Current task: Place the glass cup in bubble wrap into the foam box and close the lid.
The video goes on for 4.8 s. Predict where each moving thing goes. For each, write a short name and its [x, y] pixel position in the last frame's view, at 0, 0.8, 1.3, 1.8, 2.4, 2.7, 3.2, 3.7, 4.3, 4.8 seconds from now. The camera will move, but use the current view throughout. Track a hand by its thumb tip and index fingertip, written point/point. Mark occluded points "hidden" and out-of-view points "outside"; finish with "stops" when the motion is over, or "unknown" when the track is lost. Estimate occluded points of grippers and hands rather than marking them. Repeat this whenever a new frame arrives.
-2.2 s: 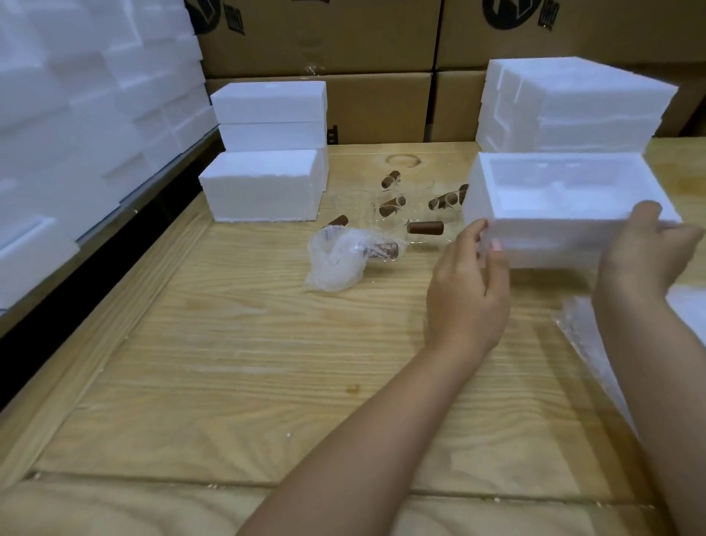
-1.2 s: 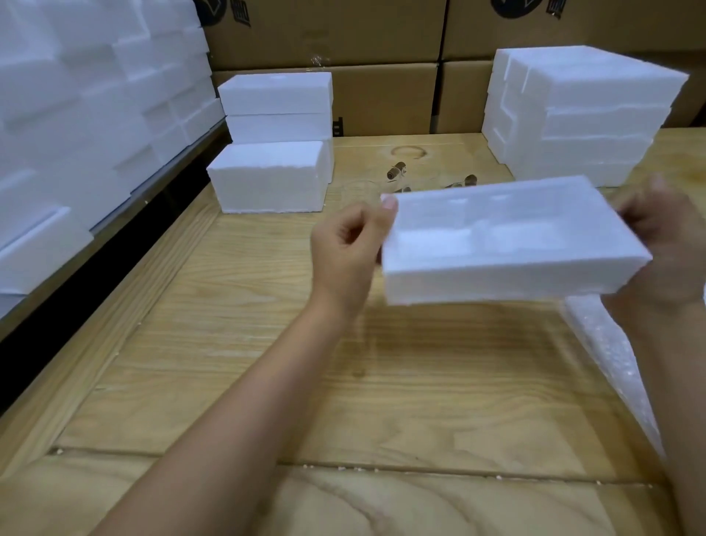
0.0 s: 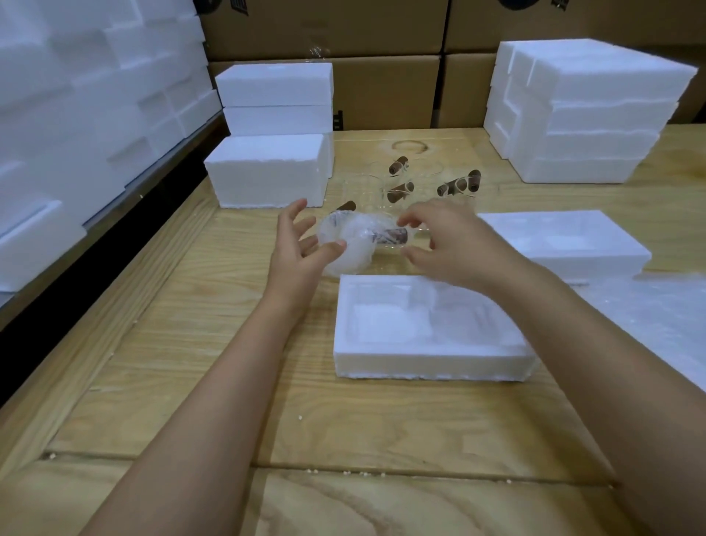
bubble-wrapped glass cup: [353, 241] [397, 211] [396, 230] [399, 214] [399, 217] [399, 215] [397, 232] [391, 283] [400, 285] [403, 279]
left hand: [343, 245]/[311, 201] [376, 224]/[358, 184] [350, 211]/[361, 231] [362, 216]/[355, 200] [360, 246]/[367, 199] [360, 236]/[357, 195] [373, 239]/[365, 209] [360, 283]/[367, 256] [366, 312]/[369, 277] [393, 307]/[363, 270]
right hand: [404, 243]/[398, 221] [445, 208]/[445, 197] [446, 199]/[444, 230] [459, 194]/[445, 206] [468, 235]/[457, 210] [469, 224]/[451, 201] [460, 218]/[463, 231] [441, 269]/[454, 261] [446, 294]/[456, 280] [411, 301]/[395, 252]

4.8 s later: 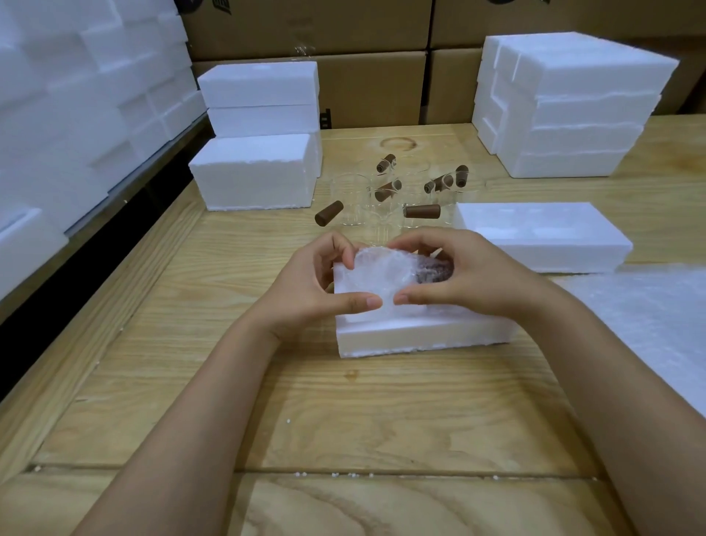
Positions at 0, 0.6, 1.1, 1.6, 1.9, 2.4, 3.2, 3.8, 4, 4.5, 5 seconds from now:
white foam box lid: [543, 235] [543, 235] [534, 220] [522, 151] [425, 133] [457, 204] [434, 264] [432, 268] [432, 265] [429, 267] [426, 256]
left hand: [379, 308]/[349, 271] [351, 253]/[356, 242] [325, 236]/[340, 238] [316, 232]/[326, 227] [303, 200]/[320, 168] [325, 202]/[351, 187] [347, 264]/[352, 216] [355, 273]/[352, 215] [352, 286]/[363, 225] [359, 342]/[360, 237] [358, 332]/[357, 231]
right hand: [395, 301]/[380, 252] [450, 208]/[448, 191] [494, 235]/[477, 239] [527, 175]/[518, 159] [485, 173]/[492, 152] [582, 144]/[505, 142] [482, 212]/[478, 210] [485, 210]/[471, 220] [493, 239]/[474, 228] [496, 245]/[475, 235] [526, 247]/[479, 239]

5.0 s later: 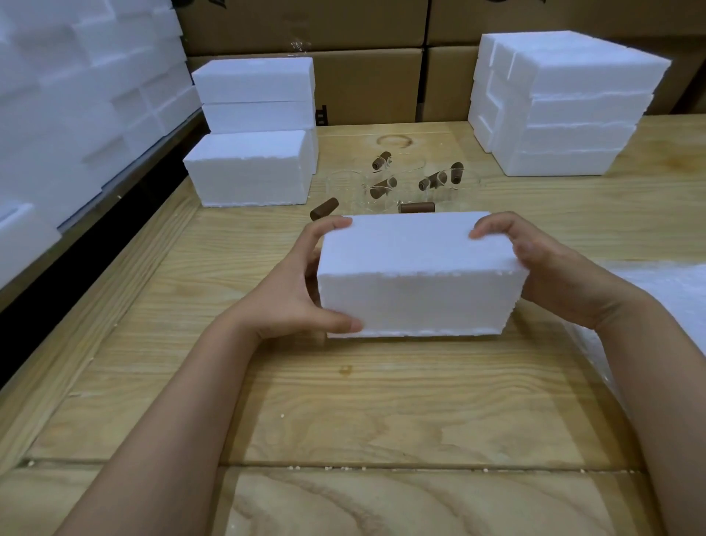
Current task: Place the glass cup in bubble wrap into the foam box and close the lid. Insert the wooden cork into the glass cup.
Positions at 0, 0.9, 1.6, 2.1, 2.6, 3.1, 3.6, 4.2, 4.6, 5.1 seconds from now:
white foam box base: [417, 317] [408, 274] [392, 276] [262, 143] [242, 130] [238, 137] stops
white foam box lid: [419, 253] [411, 222] [396, 213] [253, 78] [230, 82] [229, 93] stops
glass cup with wooden handle: [378, 207] [378, 207] [378, 207] [378, 207] [378, 207] [378, 207] [378, 207] [378, 207] [380, 232] [394, 229]
left hand: [352, 328]/[352, 228] [339, 228]/[342, 192] [323, 229]/[323, 188] [205, 127]/[200, 100] [187, 115]/[172, 89] [187, 119]/[143, 97] [307, 197]/[299, 178] [364, 231]/[351, 204] [395, 245]/[358, 205] [407, 258]/[383, 212]
right hand: [517, 244]/[472, 236] [501, 227]/[465, 205] [469, 228]/[457, 194] [298, 94]/[304, 55] [286, 58]/[290, 47] [286, 63]/[312, 59] [491, 149]/[482, 142] [437, 218]/[442, 196] [437, 210]/[439, 222] [449, 215]/[433, 229]

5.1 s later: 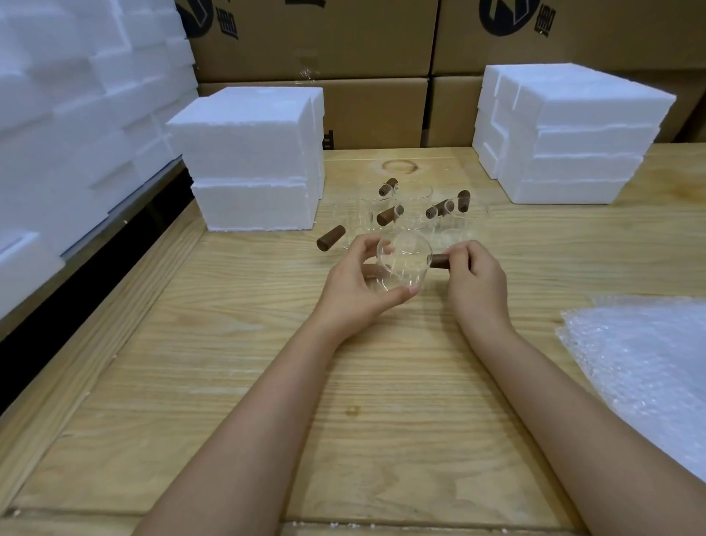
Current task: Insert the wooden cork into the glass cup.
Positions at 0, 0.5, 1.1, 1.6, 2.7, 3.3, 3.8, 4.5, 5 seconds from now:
glass cup with wooden handle: [403, 261] [400, 260] [406, 273] [395, 262] [407, 275] [390, 255] [402, 250] [404, 258] [408, 263]
left hand: [416, 290]/[392, 242] [422, 290]/[395, 235] [415, 293]/[404, 236] [400, 288]/[390, 230] [402, 293]/[401, 236] [408, 284]/[385, 231] [421, 296]/[377, 192] [410, 286]/[400, 226] [401, 287]/[403, 230]
right hand: [458, 246]/[442, 260] [457, 237]/[443, 248] [397, 236]/[441, 244] [382, 293]/[415, 247] [382, 268]/[422, 256] [424, 261]/[425, 237] [451, 228]/[450, 233] [425, 229]/[435, 239] [374, 274]/[422, 241]

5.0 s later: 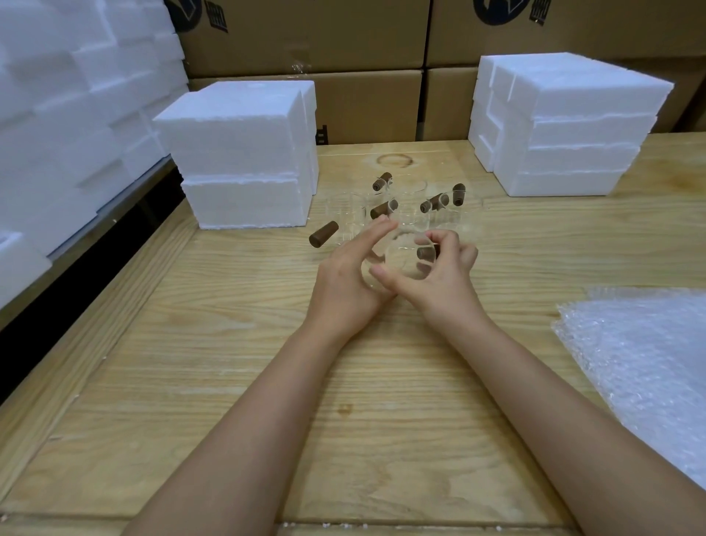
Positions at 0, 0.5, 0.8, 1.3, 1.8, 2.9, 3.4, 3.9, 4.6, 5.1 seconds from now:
glass cup with wooden handle: [402, 259] [388, 245] [393, 246] [405, 259] [397, 251] [404, 249] [408, 251] [399, 247] [395, 246] [402, 241]
left hand: [395, 282]/[396, 224] [405, 274]/[382, 213] [407, 276]/[388, 213] [404, 286]/[400, 224] [417, 277]/[391, 215] [422, 279]/[396, 217] [429, 286]/[395, 207] [390, 218]/[407, 234] [378, 235]/[403, 237] [398, 243]/[400, 218]
right hand: [367, 270]/[416, 236] [396, 261]/[407, 229] [406, 236]/[408, 230] [387, 237]/[424, 234] [417, 230]/[404, 218] [465, 218]/[449, 242] [472, 223]/[460, 240] [466, 222]/[454, 224] [422, 225]/[426, 236] [436, 222]/[414, 238]

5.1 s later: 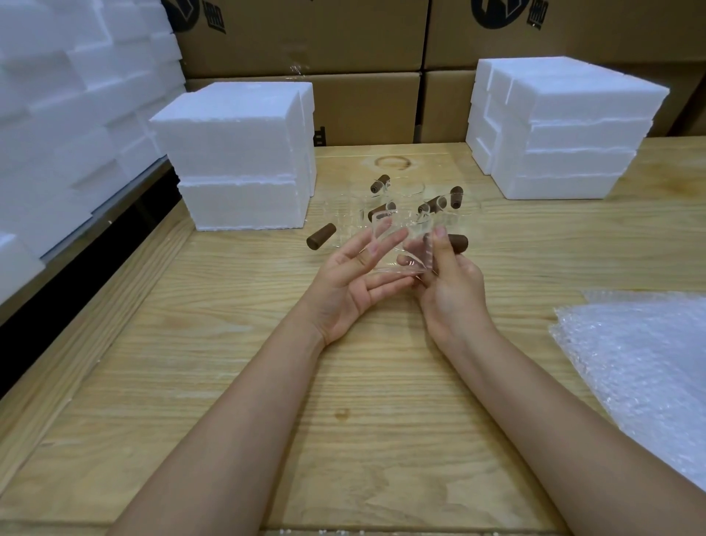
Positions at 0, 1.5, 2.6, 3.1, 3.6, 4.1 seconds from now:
glass cup with wooden handle: [399, 244] [405, 222] [400, 228] [411, 229] [401, 231] [376, 248]
left hand: [396, 247]/[398, 221] [398, 253]/[381, 210] [378, 240]/[382, 226] [363, 226]/[381, 224] [378, 242]/[382, 233] [375, 232]/[396, 242]
right hand: [434, 225]/[412, 241] [410, 237]/[448, 205] [419, 226]/[441, 193] [442, 226]/[425, 212] [418, 226]/[403, 220] [406, 237]/[384, 243]

